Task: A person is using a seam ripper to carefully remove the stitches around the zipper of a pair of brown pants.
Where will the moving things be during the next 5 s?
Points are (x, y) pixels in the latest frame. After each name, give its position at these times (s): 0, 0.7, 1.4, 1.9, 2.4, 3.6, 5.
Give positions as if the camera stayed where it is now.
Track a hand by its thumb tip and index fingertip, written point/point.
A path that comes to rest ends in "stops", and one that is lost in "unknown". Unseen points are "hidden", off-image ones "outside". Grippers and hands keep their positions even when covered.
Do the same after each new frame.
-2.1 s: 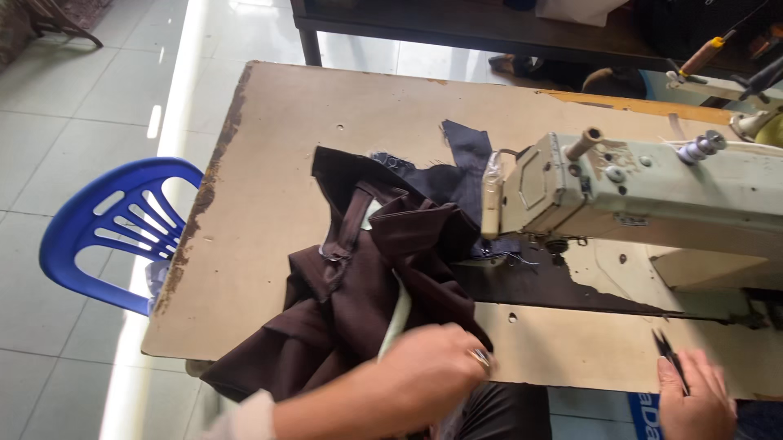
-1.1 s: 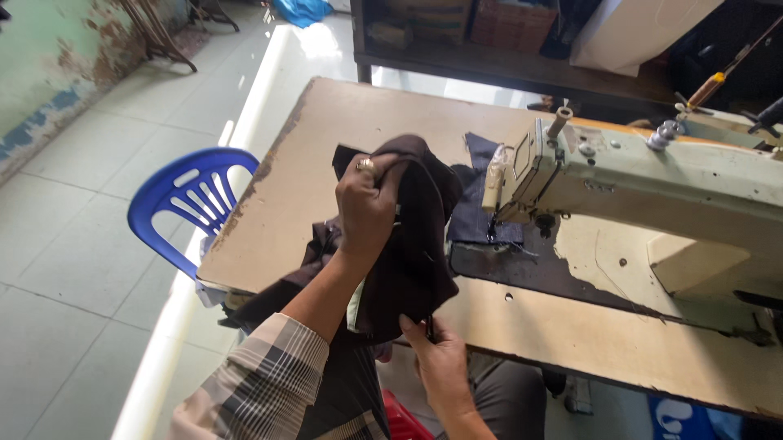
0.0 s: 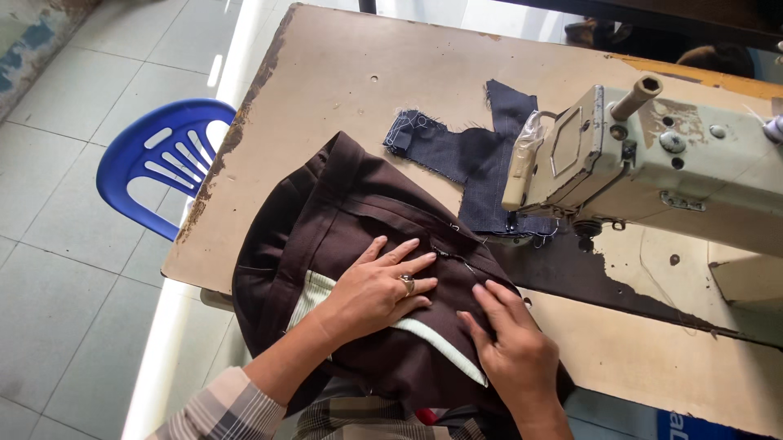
brown pants: (373, 275) (370, 297) (343, 216) (464, 19) (374, 237) (387, 210) (385, 230)
black thread snips: (582, 328) (498, 299) hidden hidden hidden (458, 268) (487, 270)
left hand: (430, 308)/(436, 289) (416, 287)/(423, 244) (335, 51)/(311, 43) (271, 110)/(256, 108) (307, 241)/(311, 226) (414, 250)/(416, 245) (400, 285)/(393, 286)
right hand: (474, 320)/(484, 296) (472, 296)/(474, 286) (409, 404)/(412, 395) unknown

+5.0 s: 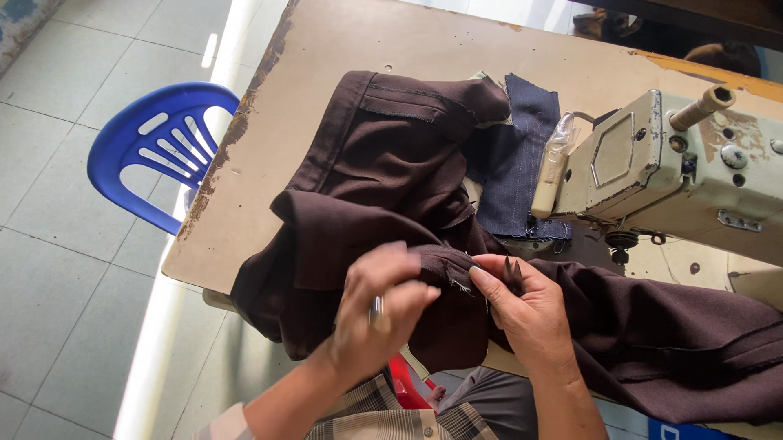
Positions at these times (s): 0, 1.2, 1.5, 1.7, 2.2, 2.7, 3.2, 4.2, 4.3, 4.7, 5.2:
black thread snips: (513, 276) hidden hidden hidden hidden (506, 280) (495, 296) (483, 285) (483, 285) (492, 284) (486, 290)
left hand: (430, 294)/(422, 295) (465, 323)/(457, 321) (455, 272)/(436, 277) (448, 269)/(445, 271) (450, 279)/(450, 274) (455, 287)/(453, 277) (466, 269)/(462, 272) (464, 271)/(456, 274) (464, 271)/(455, 275) (466, 269)/(448, 275) (464, 265)/(457, 277)
right hand: (475, 278)/(473, 269) (466, 287)/(462, 279) (478, 282)/(475, 272) (479, 276)/(476, 264) (472, 276)/(470, 268) (485, 273)/(473, 269) (487, 309)/(501, 289) (477, 295)/(489, 285) (478, 294)/(489, 286) (480, 292)/(488, 287) (473, 301)/(479, 288)

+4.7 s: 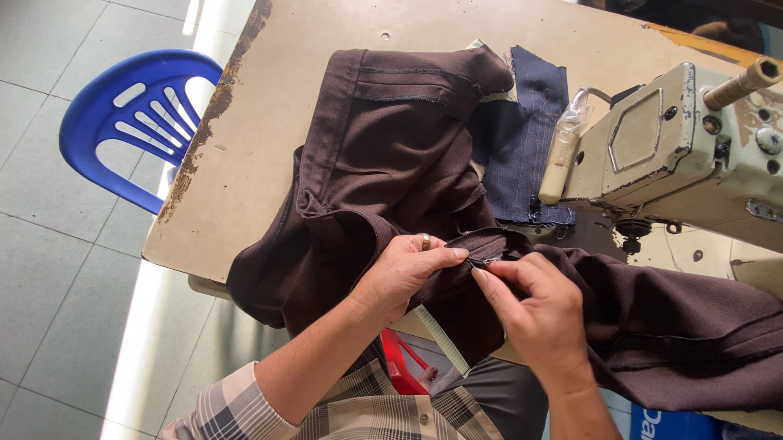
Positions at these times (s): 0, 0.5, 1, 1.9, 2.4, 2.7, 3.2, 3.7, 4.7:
black thread snips: (494, 274) (488, 280) (490, 278) (492, 279) (493, 278) (494, 280) (508, 264) (501, 254) (478, 288)
left hand: (467, 258)/(448, 263) (465, 253)/(457, 266) (466, 251)/(455, 265) (468, 252)/(458, 266) (469, 253)/(457, 266) (469, 252)/(456, 266) (480, 288)/(470, 275) (474, 286)/(463, 247) (472, 276)/(459, 267)
right hand: (481, 281)/(489, 276) (475, 291)/(480, 278) (476, 287)/(481, 275) (474, 287)/(483, 272) (476, 282)/(489, 278) (477, 292)/(491, 275) (484, 266)/(484, 271) (477, 262)/(480, 270) (476, 298)/(486, 285)

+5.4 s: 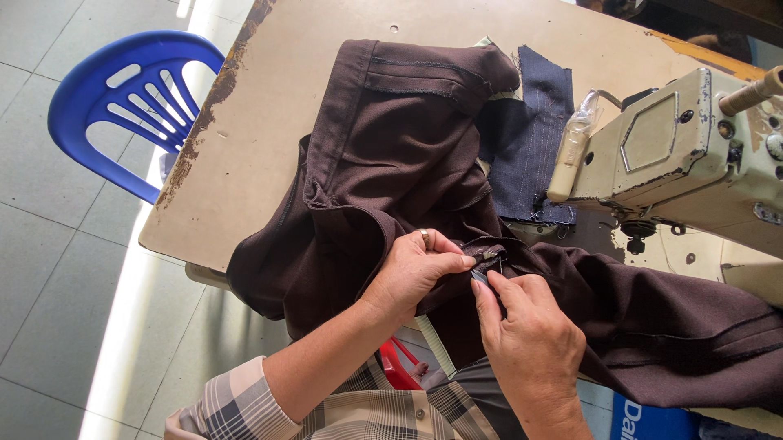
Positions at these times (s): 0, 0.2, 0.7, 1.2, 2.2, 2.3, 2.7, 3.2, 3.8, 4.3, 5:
black thread snips: (482, 280) (482, 277) (479, 269) (531, 273) (522, 246) (511, 263) (483, 278) (480, 275) (491, 278) (494, 261) (490, 239)
left hand: (474, 267)/(456, 261) (473, 265)/(457, 261) (471, 258)/(455, 257) (465, 272)/(463, 247) (463, 277)/(476, 262) (464, 276)/(475, 260) (465, 278)/(472, 250) (464, 279)/(473, 253) (462, 271)/(468, 246) (466, 275)/(479, 236) (465, 273)/(470, 247)
right hand: (479, 291)/(492, 278) (477, 289)/(491, 277) (474, 276)/(485, 273) (488, 288)/(501, 263) (500, 260)/(523, 231) (503, 282)/(523, 245) (476, 289)/(491, 276) (473, 286)/(487, 273) (482, 286)/(495, 274) (481, 264)/(486, 263) (483, 246)/(488, 233)

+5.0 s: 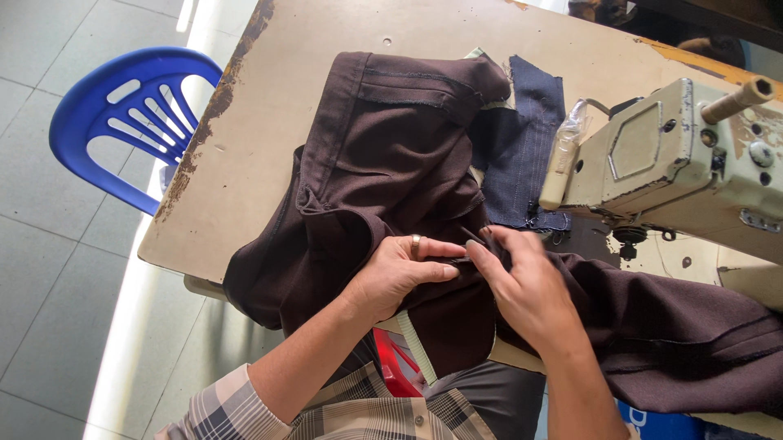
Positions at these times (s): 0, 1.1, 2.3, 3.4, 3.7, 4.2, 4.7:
black thread snips: (485, 246) (475, 282) (483, 280) (491, 238) (552, 275) (509, 285) (531, 267)
left hand: (460, 280)/(465, 254) (459, 283)/(467, 249) (456, 281)/(463, 253) (463, 288)/(458, 255) (442, 294)/(450, 287) (435, 289)/(451, 268) (468, 297)/(464, 267)
right hand: (478, 253)/(483, 239) (466, 289)/(476, 280) (471, 287)/(479, 276) (466, 258)/(469, 267) (520, 275)/(510, 265) (490, 284)/(489, 265) (506, 271)/(494, 264)

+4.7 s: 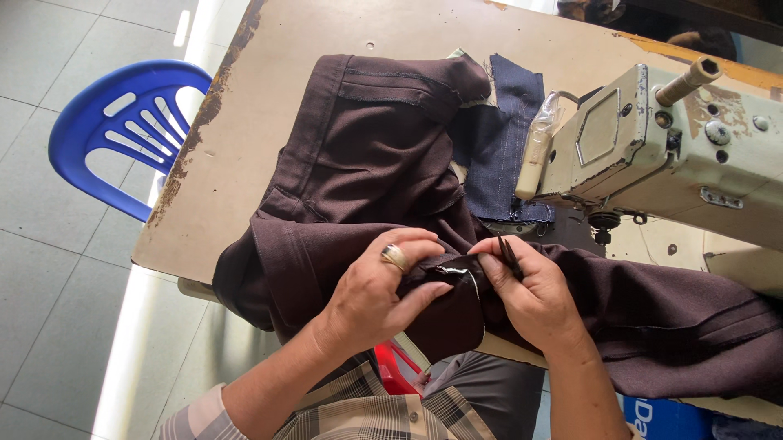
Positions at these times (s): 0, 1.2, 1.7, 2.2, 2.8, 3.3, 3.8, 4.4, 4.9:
brown pants: (394, 222) (396, 228) (415, 257) (398, 214) (426, 264) (448, 234) (420, 220) (420, 201) (434, 243)
black thread snips: (509, 257) (505, 270) (487, 271) (492, 242) (515, 243) (651, 161) outside hidden hidden
left hand: (445, 286)/(440, 257) (393, 269)/(397, 258) (441, 228)/(439, 223) (433, 256)/(412, 245) (502, 175)/(498, 164) (448, 237)/(442, 250) (443, 263)/(426, 272) (482, 250)/(447, 258) (570, 106)/(569, 125)
right hand: (486, 262)/(474, 256) (474, 266)/(476, 276) (468, 273)/(477, 260) (462, 249)/(459, 251) (483, 245)/(482, 245) unknown

